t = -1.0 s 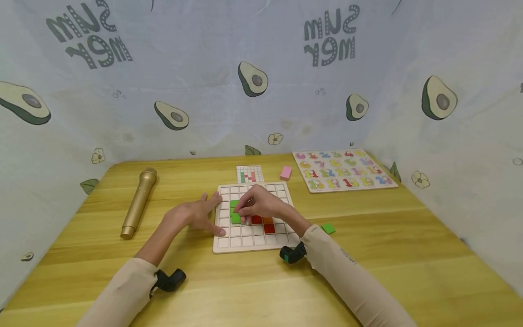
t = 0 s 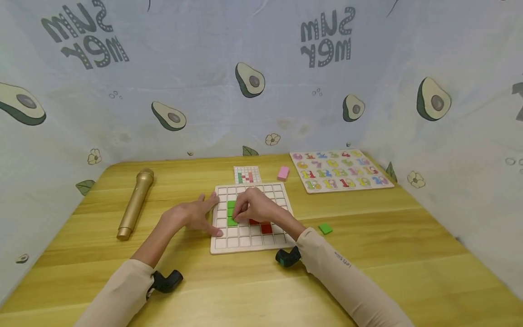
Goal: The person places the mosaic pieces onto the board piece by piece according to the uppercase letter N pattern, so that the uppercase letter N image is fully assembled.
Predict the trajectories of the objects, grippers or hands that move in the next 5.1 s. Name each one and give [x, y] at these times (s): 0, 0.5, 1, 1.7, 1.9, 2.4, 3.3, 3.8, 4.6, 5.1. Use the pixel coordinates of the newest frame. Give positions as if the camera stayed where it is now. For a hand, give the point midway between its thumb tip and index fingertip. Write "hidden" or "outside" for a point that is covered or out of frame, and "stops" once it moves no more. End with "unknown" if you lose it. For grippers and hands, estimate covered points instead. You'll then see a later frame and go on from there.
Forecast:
green square mosaic tile: [325, 228] [325, 228] [325, 228] [325, 228] [325, 228] [325, 226] [320, 221] [308, 214] [302, 211] [297, 209]
right hand: [243, 221] [248, 213] [288, 210] [323, 217] [326, 218] [330, 221] [327, 219] [315, 214] [311, 213] [306, 210]

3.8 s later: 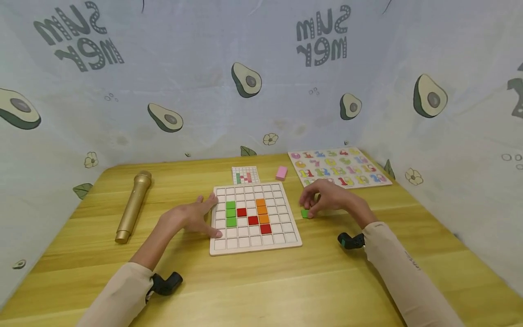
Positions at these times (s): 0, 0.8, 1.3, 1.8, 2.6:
green square mosaic tile: [306, 213] [301, 210] [296, 208] [282, 209] [257, 216]
right hand: [314, 213] [310, 212] [305, 209] [291, 208] [266, 211]

